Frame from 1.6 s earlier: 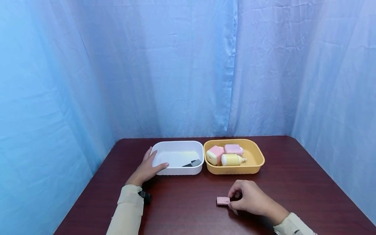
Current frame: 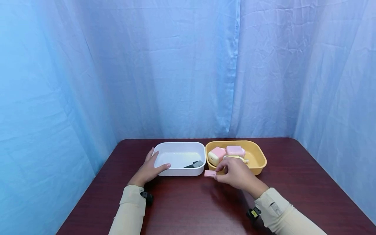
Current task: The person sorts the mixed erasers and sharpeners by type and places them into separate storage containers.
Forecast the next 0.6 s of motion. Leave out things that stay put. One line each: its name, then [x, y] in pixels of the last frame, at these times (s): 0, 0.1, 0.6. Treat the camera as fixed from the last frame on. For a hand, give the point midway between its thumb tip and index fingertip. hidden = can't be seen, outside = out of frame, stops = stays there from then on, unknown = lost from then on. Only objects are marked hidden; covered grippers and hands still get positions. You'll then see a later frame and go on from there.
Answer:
small pink rectangular eraser: [210, 174] [210, 172] [206, 165]
right hand: [219, 174] [218, 172] [214, 166]

